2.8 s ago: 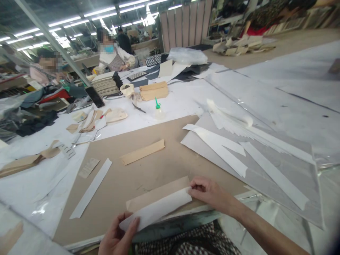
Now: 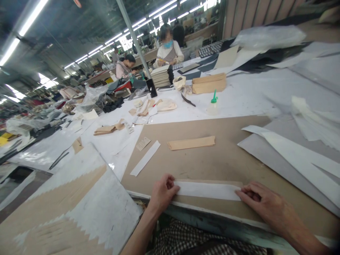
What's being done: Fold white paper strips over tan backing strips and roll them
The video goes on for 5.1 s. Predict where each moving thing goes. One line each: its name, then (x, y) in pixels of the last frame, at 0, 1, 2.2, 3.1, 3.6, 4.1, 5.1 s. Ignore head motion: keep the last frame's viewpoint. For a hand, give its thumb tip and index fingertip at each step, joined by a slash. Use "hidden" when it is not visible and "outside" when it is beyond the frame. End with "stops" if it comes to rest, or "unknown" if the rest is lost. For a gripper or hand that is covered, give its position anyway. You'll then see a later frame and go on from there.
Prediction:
tan backing strip: (207, 182) (207, 182) (207, 182) (202, 182) (200, 182) (200, 182) (207, 183)
left hand: (177, 187)/(175, 182) (209, 199)/(218, 199) (207, 196)/(215, 197) (194, 201)/(202, 200) (195, 203)/(201, 201) (196, 204)/(202, 201) (192, 205)/(198, 202)
right hand: (237, 190)/(244, 196) (244, 191)/(247, 198) (245, 192)/(246, 198) (232, 190)/(241, 199) (226, 187)/(228, 192) (231, 187)/(227, 194) (242, 190)/(245, 196)

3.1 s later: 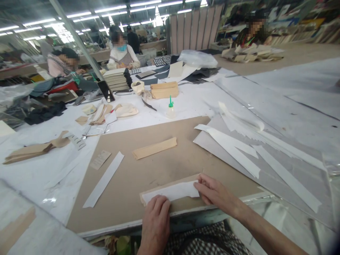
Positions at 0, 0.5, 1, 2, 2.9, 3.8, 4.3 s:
right hand: (194, 184)/(202, 190) (189, 184)/(192, 188) (193, 182)/(191, 190) (201, 180)/(204, 184) stops

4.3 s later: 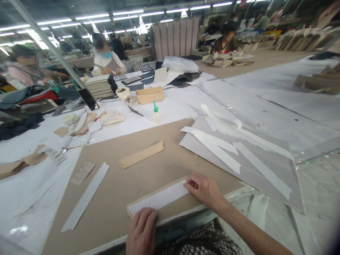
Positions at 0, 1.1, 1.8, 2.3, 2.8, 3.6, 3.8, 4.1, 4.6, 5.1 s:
left hand: (151, 222)/(157, 214) (150, 220)/(159, 211) (157, 212)/(162, 197) (156, 208)/(159, 195) (165, 209)/(170, 203) (182, 198)/(187, 195) (183, 195)/(187, 196) (187, 194)/(189, 195) (186, 199)/(188, 190) (185, 200)/(187, 189)
right hand: (187, 183)/(190, 187) (193, 184)/(186, 185) (177, 205)/(165, 195) (180, 203)/(170, 195) (201, 192)/(197, 187) (199, 190)/(193, 185) (201, 190)/(194, 187) (198, 190)/(190, 187) (200, 189)/(189, 187) (199, 188)/(187, 185)

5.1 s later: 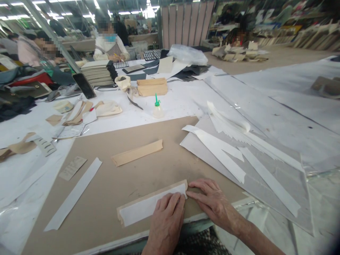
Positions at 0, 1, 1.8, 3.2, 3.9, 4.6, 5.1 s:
left hand: (182, 208)/(185, 196) (185, 215)/(186, 201) (175, 206)/(182, 198) (179, 199)/(187, 190) (175, 198)/(182, 193) (176, 197)/(183, 185) (176, 198)/(183, 184)
right hand: (199, 197)/(185, 192) (197, 197)/(184, 195) (200, 194)/(189, 195) (194, 203)/(186, 197) (198, 201)/(186, 198) (197, 188)/(184, 183) (198, 182)/(191, 176)

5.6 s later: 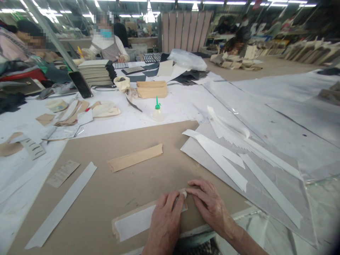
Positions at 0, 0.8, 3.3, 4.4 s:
right hand: (197, 193)/(186, 191) (200, 190)/(192, 190) (207, 222)/(214, 242) (192, 194)/(184, 192)

